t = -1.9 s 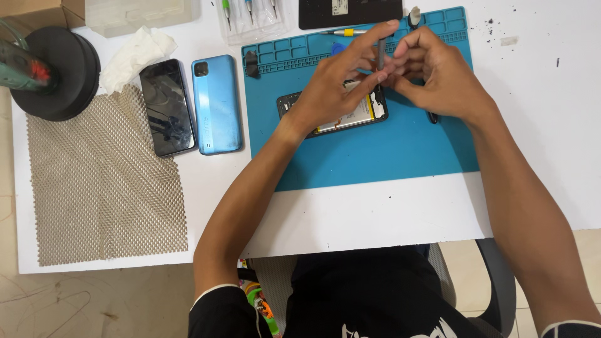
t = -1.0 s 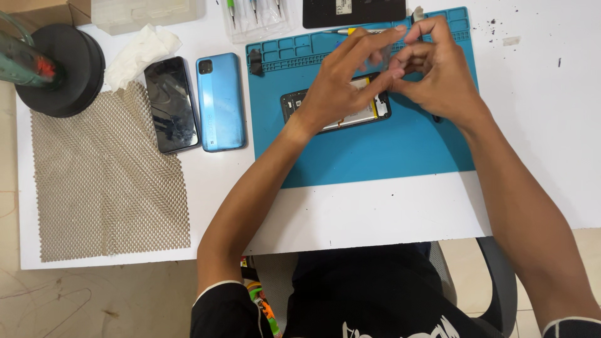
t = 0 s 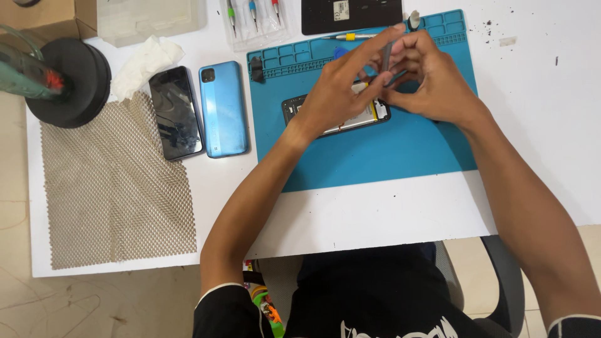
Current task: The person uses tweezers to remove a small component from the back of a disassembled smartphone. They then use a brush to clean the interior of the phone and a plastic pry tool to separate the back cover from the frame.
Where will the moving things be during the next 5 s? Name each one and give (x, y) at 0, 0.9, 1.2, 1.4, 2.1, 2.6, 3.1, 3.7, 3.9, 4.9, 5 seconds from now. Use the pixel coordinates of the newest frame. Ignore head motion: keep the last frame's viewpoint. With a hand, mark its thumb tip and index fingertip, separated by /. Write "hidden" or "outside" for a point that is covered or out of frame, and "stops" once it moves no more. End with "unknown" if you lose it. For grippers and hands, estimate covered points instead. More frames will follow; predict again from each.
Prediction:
silver screwdriver with orange band: (386, 63) (387, 62) (383, 58) (372, 54) (377, 70) (383, 68) (378, 63) (377, 65) (378, 65) (376, 56) (381, 59)
left hand: (391, 81)/(398, 32) (396, 83)/(402, 33) (389, 82)/(391, 27) (383, 73)/(370, 16) (386, 91)/(387, 44) (385, 88)/(393, 40) (378, 87)/(387, 31) (387, 91)/(388, 35) (389, 91)/(393, 37) (388, 81)/(378, 23) (389, 86)/(384, 28)
right hand: (383, 93)/(396, 53) (395, 96)/(397, 60) (392, 90)/(398, 61) (392, 88)/(398, 60) (387, 89)/(395, 64) (392, 89)/(397, 63) (393, 91)/(396, 64) (388, 97)/(392, 64) (387, 100)/(392, 62) (401, 75)/(406, 56) (399, 79)/(402, 61)

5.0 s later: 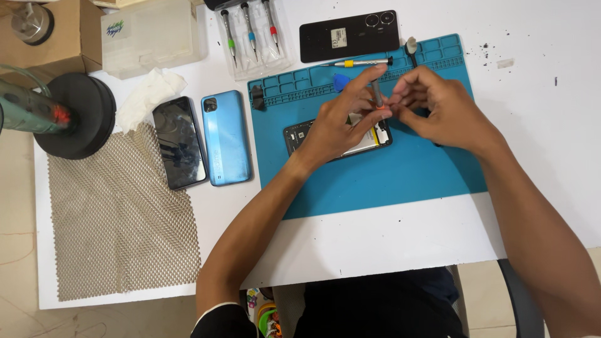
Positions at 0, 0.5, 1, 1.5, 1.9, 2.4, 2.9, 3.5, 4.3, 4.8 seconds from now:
silver screwdriver with orange band: (379, 96) (389, 108) (395, 108) (391, 104) (392, 105) (390, 104) (391, 104) (388, 101) (390, 116) (397, 124)
left hand: (388, 121)/(381, 68) (390, 127)/(397, 84) (393, 126)/(403, 87) (392, 122)/(401, 83) (397, 120)/(407, 81) (398, 121)/(403, 83) (396, 121)/(403, 80) (394, 125)/(399, 76) (392, 139)/(398, 91) (404, 140)/(411, 110)
right hand: (398, 112)/(400, 95) (400, 112)/(399, 93) (388, 126)/(402, 88) (390, 124)/(404, 96) (389, 131)/(405, 98) (389, 123)/(403, 95) (390, 129)/(400, 102) (390, 122)/(404, 98) (393, 138)/(401, 110) (395, 134)/(407, 106)

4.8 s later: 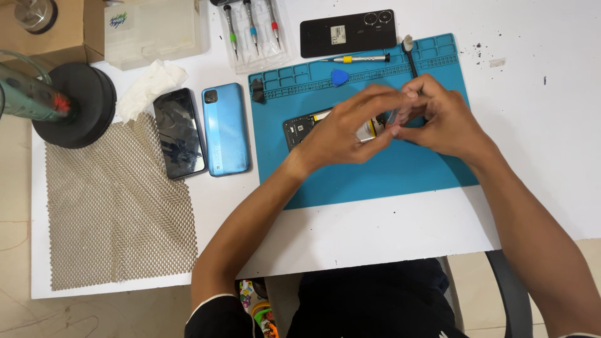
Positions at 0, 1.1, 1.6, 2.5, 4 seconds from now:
left hand: (399, 134)/(407, 103) (393, 127)/(407, 89) (400, 132)/(405, 90) (386, 135)/(399, 105) (398, 129)/(401, 89)
right hand: (391, 129)/(404, 101) (394, 133)/(400, 95) (391, 128)/(399, 98) (381, 138)/(393, 107) (379, 140)/(386, 101)

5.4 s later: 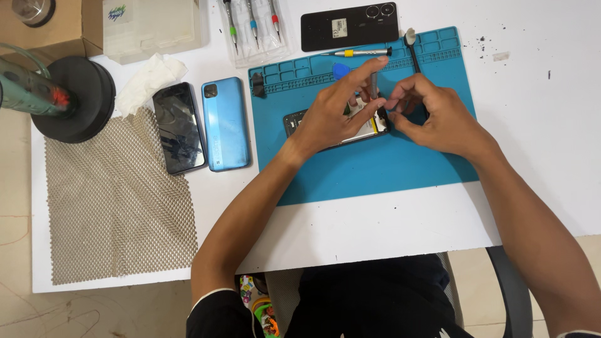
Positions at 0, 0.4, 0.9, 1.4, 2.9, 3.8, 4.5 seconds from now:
opened smartphone with exposed battery: (337, 124) (337, 124) (337, 124) (337, 124) (351, 92) (356, 88) (360, 48)
silver screwdriver with orange band: (374, 90) (374, 90) (387, 86) (439, 65) (435, 47) stops
left hand: (386, 109)/(384, 61) (381, 109)/(383, 60) (393, 109)/(388, 56) (356, 110)/(355, 56) (334, 102)/(347, 92) (335, 96)/(348, 93) (348, 73)/(337, 51)
right hand: (393, 119)/(397, 99) (393, 118)/(397, 98) (392, 110)/(395, 80) (437, 87)/(446, 67) (413, 104)/(403, 79) (421, 97)/(403, 81) (405, 87)/(412, 56)

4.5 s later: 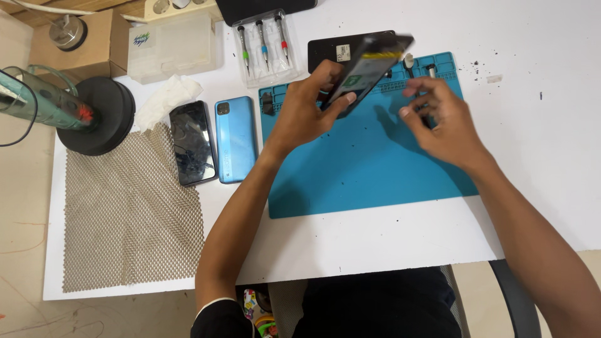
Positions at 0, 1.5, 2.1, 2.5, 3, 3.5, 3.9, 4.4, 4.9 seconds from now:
opened smartphone with exposed battery: (364, 75) (346, 84) (362, 100) (364, 99) (360, 82) (357, 75) (357, 75) (351, 65) (314, 38)
black toothbrush with white bristles: (420, 101) (412, 110) (376, 162) (374, 132) (363, 144) (369, 161) (370, 161) (390, 158) (444, 106)
left hand: (354, 97)/(344, 78) (347, 89)/(346, 61) (356, 100)/(358, 61) (356, 103)/(357, 67) (345, 84)/(351, 52) (320, 65)/(339, 44) (321, 60)/(343, 44) (315, 62)/(333, 36) (287, 33)/(303, 15)
right hand: (404, 112)/(410, 84) (415, 96)/(407, 99) (385, 222)/(370, 196) (366, 189)/(366, 166) (360, 197)/(352, 169) (375, 208)/(371, 182) (379, 210)/(373, 183) (402, 217)/(396, 166) (415, 100)/(444, 79)

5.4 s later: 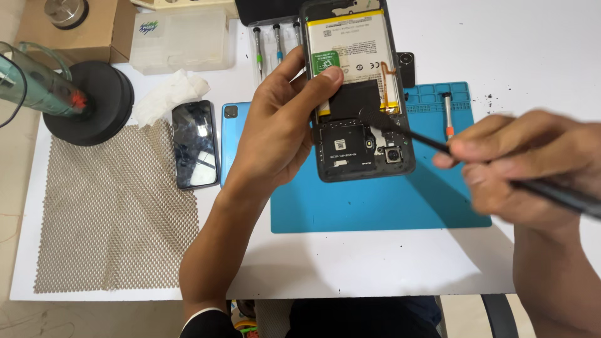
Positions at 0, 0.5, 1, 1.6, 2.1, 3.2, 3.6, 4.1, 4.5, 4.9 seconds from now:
opened smartphone with exposed battery: (356, 87) (356, 87) (356, 72) (362, 83) (365, 89) (355, 84) (398, 99) (427, 89) stops
black toothbrush with white bristles: (484, 164) (497, 147) (489, 113) (452, 125) stops
left hand: (334, 72)/(346, 46) (339, 75)/(349, 54) (352, 76)/(344, 25) (359, 83)/(353, 46) (364, 90)/(358, 53) (351, 81)/(347, 52) (399, 112)/(388, 71) (357, 206)/(341, 128) (336, 180)/(324, 99) (346, 129)/(326, 66)
right hand: (484, 169)/(507, 161) (490, 142)/(516, 141) (476, 79)/(494, 74) (395, 129)/(395, 121) (375, 144)/(378, 136) (384, 140)/(385, 129) (409, 102)/(398, 102) (441, 87)/(433, 88) stops

